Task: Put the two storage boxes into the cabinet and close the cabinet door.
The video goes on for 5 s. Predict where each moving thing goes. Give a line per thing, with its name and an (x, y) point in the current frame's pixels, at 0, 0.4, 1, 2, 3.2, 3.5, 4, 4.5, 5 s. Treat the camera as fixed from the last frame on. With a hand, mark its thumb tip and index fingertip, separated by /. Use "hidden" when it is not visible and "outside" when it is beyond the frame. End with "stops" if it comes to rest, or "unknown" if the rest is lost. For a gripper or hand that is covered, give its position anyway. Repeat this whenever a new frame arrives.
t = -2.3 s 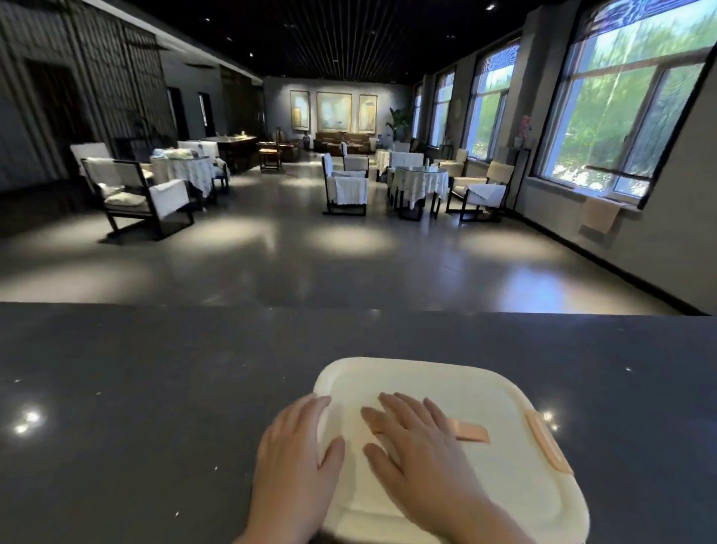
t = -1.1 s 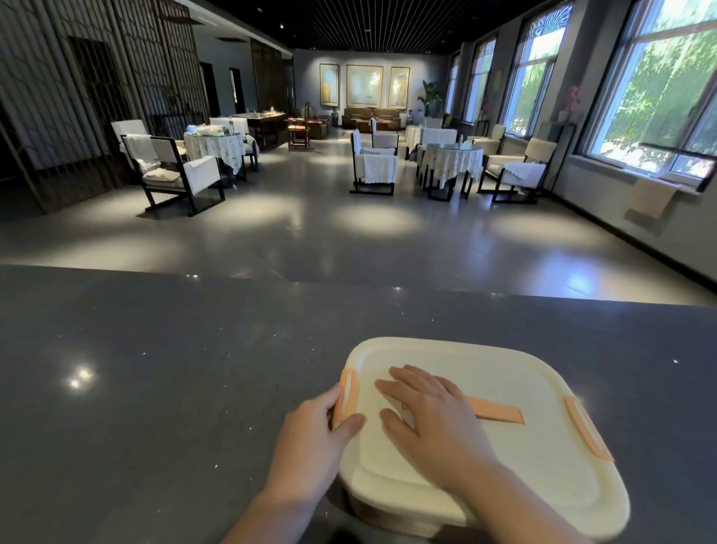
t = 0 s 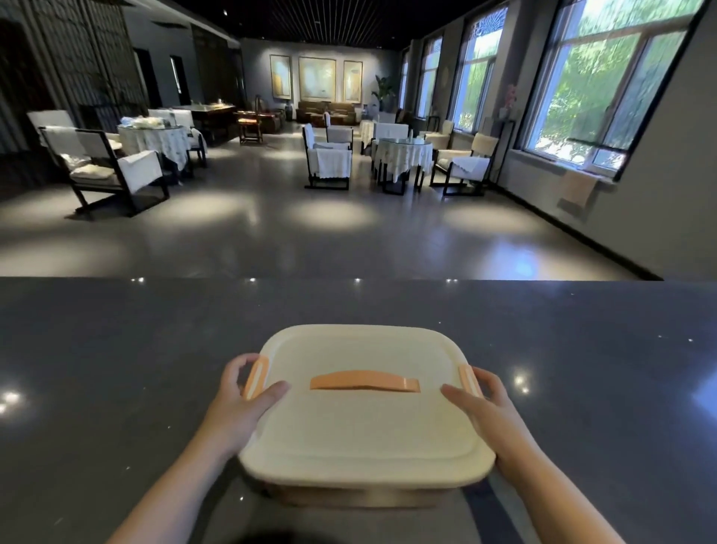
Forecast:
orange storage box with cream lid: (366, 406) (364, 435) outside hidden hidden hidden hidden hidden hidden
left hand: (293, 386)/(265, 362) (292, 383)/(274, 356) outside unknown
right hand: (443, 388)/(466, 370) (457, 430)/(483, 410) unknown

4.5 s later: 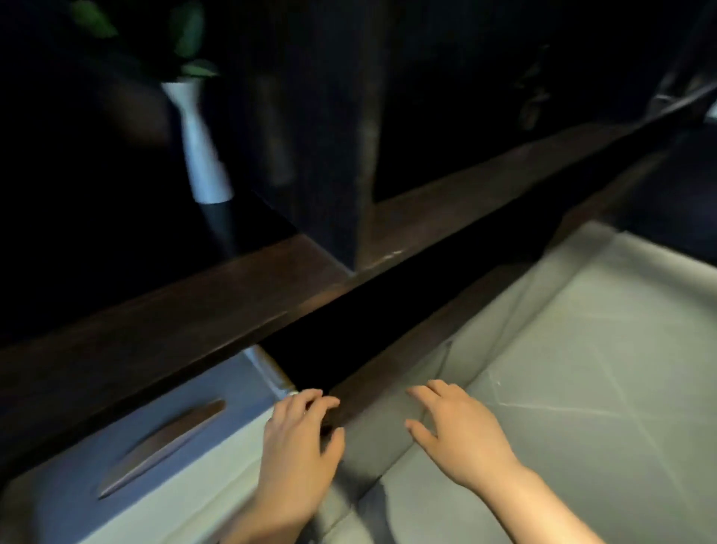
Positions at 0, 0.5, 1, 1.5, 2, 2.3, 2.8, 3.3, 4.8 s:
left hand: (345, 416)/(343, 385) (666, 388)/(665, 372) outside outside outside outside outside outside outside
right hand: (403, 412)/(403, 379) outside outside outside outside outside outside outside outside

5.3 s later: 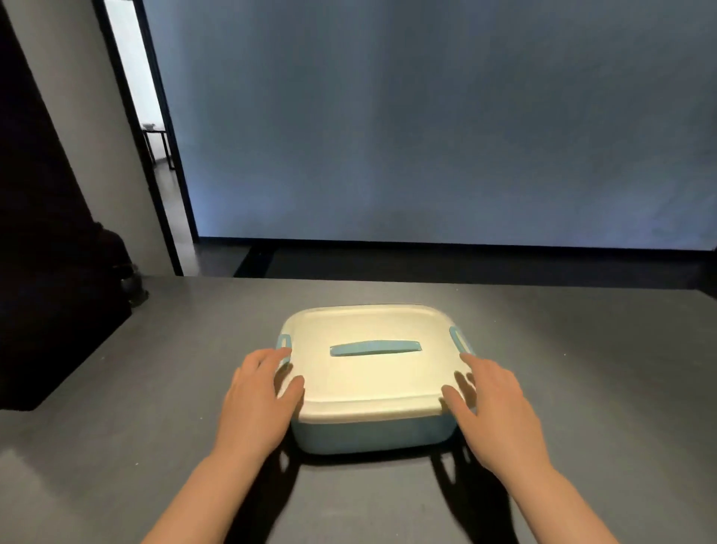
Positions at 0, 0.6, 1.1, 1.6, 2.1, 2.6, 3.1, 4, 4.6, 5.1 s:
blue storage box with cream lid: (375, 374) (373, 378) (348, 396) outside hidden hidden hidden hidden hidden hidden
left hand: (297, 375)/(288, 344) (305, 349)/(289, 328) (259, 386)/(235, 371) outside unknown
right hand: (447, 384)/(460, 348) (445, 342)/(452, 324) (418, 341)/(424, 317) (233, 515)/(221, 466) unknown

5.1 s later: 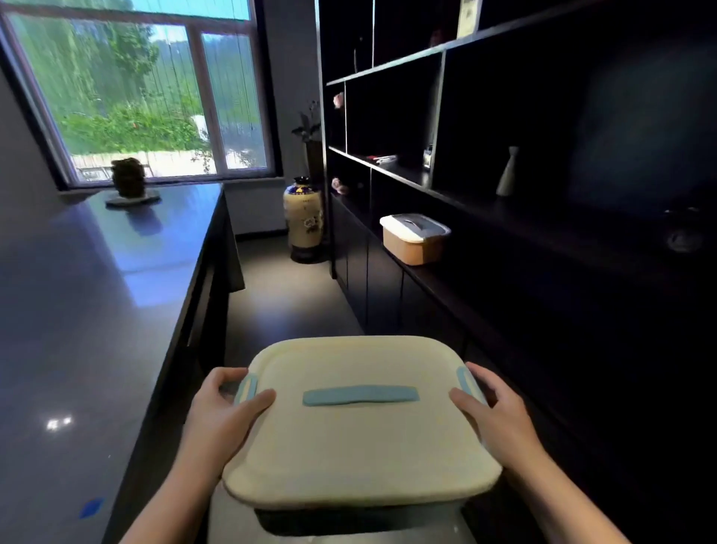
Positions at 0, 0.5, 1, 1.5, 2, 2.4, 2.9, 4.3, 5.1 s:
blue storage box with cream lid: (362, 426) (407, 323) (450, 291) (453, 287) (458, 274) (461, 268) stops
black cabinet door: hidden hidden hidden (413, 257) (413, 257) (413, 257) (413, 257) (421, 324) (408, 368)
left hand: (282, 396)/(255, 378) (357, 290)/(344, 282) (413, 254)/(407, 244) (435, 254)/(435, 248) (436, 259)/(442, 260) (440, 260)/(446, 257) (437, 260)/(445, 255) (390, 285)/(403, 281) (349, 300)/(346, 304)
right hand: (450, 393)/(460, 366) (463, 309)/(473, 296) (492, 282)/(506, 276) (486, 282)/(501, 282) (443, 271)/(457, 269) (440, 262)/(458, 260) (442, 265)/(459, 267) (390, 284)/(405, 270) (350, 296)/(351, 299)

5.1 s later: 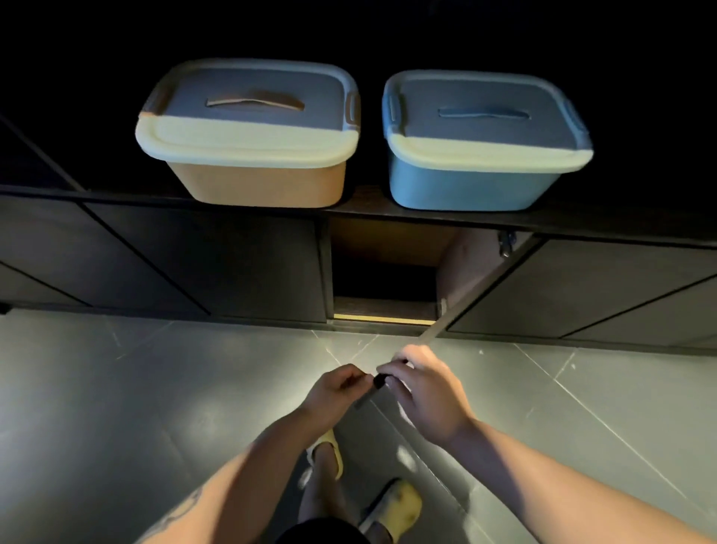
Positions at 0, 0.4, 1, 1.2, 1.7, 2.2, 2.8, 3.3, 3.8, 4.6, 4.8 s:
black cabinet door: (448, 325) (478, 352) (505, 358) (510, 310) stops
black cabinet door: (230, 264) (230, 264) (230, 264) (230, 264) (230, 264) (233, 262) (206, 278) (154, 333) (84, 358) (49, 360) (49, 360)
left hand: (371, 378)/(371, 388) (515, 479)/(504, 458) (579, 477)/(572, 441) (466, 398)/(462, 377) (318, 271)/(320, 249) (306, 260)/(299, 240) (274, 301)/(234, 284) (142, 415)/(132, 392) outside (73, 318)/(86, 308) (165, 242)/(180, 237)
right hand: (391, 378)/(380, 376) (501, 454)/(504, 408) (616, 462)/(596, 407) (545, 410)/(553, 368) (345, 268)/(344, 247) (318, 235)/(328, 226) (285, 303)/(287, 304) (157, 433)/(154, 430) outside (116, 309)/(122, 286) (224, 253)/(227, 227)

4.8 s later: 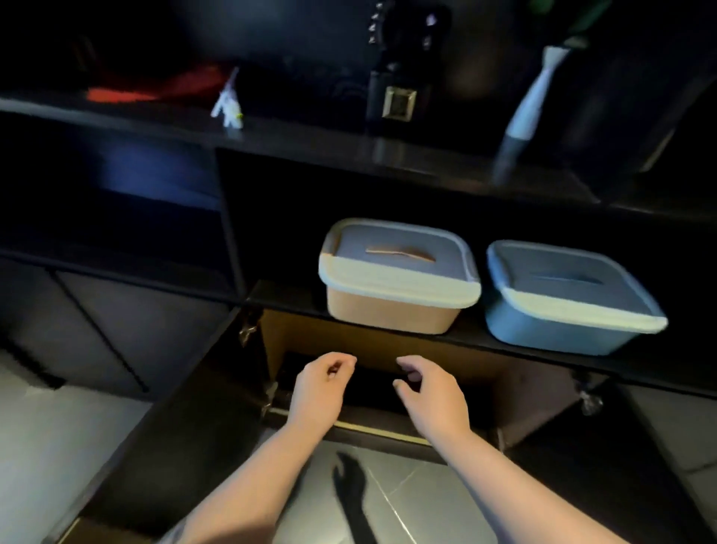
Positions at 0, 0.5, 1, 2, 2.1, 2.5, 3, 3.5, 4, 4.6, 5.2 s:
orange storage box with cream lid: (398, 275) (402, 269) (396, 272) (401, 316) (397, 327) (358, 403) (350, 436) (352, 429) (352, 404) (350, 391) (345, 366)
left hand: (350, 361)/(358, 358) (360, 260)/(361, 256) (334, 258)/(330, 245) (343, 299)/(316, 266) (337, 315)/(310, 279) (302, 382)/(282, 344) (302, 441)/(294, 403) (320, 429)/(311, 405) (321, 401)/(316, 385) (336, 409)/(338, 392) (334, 407)/(337, 396)
right hand: (396, 376)/(396, 354) (450, 291)/(456, 273) (450, 280)/(471, 265) (451, 322)/(476, 300) (453, 336)/(477, 312) (415, 431)/(445, 397) (388, 452)/(410, 425) (382, 439)/(396, 422) (372, 409)/(388, 404) (356, 413)/(357, 396) (354, 410)/(355, 391)

